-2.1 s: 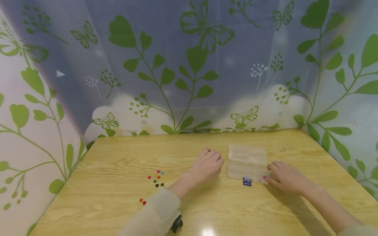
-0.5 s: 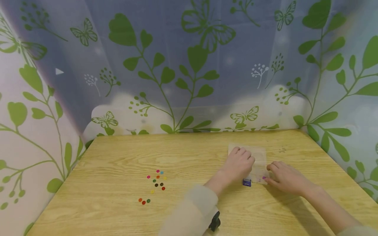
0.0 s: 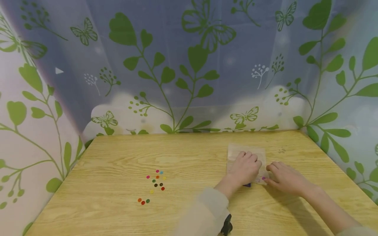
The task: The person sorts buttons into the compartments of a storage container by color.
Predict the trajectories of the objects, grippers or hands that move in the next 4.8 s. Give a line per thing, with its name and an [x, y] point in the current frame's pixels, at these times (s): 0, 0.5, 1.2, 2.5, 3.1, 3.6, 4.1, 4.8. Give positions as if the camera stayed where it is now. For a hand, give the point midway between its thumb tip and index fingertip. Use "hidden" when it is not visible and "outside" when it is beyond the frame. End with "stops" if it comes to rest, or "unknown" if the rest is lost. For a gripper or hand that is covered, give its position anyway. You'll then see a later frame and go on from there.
left hand: [254, 165] [255, 167] [253, 165] [224, 152] [203, 148] [191, 151] [179, 154] [167, 161]

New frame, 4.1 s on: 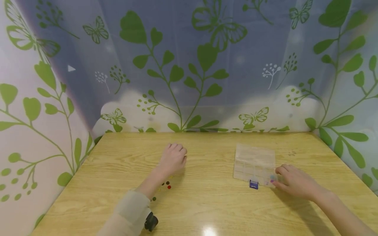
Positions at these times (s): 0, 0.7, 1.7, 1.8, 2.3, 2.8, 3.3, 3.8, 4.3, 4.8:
left hand: [186, 153] [173, 160] [168, 168] [168, 168] [169, 169] [168, 168] [170, 164] unknown

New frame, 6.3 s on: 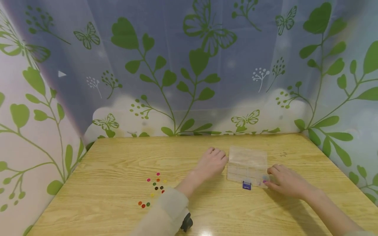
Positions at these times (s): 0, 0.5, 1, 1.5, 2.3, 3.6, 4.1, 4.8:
left hand: [223, 158] [232, 159] [243, 159] [251, 163] [257, 169] [250, 162] [241, 159] [218, 158]

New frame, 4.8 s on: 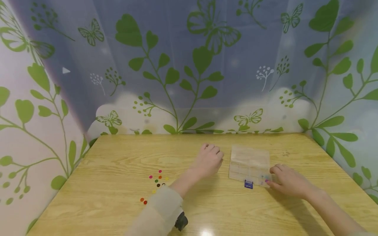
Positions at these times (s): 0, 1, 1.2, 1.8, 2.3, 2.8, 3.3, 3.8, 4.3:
left hand: [220, 156] [187, 157] [180, 157] [164, 162] [160, 164] [159, 171] [161, 173] stops

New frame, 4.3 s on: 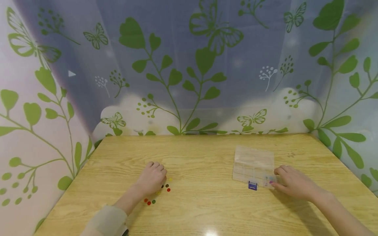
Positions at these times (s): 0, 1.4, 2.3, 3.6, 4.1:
left hand: [165, 174] [186, 164] [205, 161] [235, 165] [244, 168]

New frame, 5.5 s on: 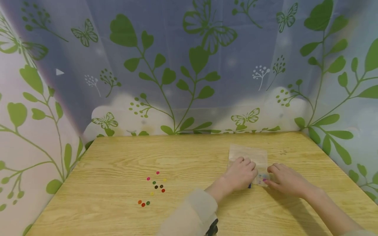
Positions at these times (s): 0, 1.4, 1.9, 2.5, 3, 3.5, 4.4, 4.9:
left hand: [249, 171] [238, 169] [227, 166] [202, 160] [189, 161] [176, 162] [153, 169] [142, 183]

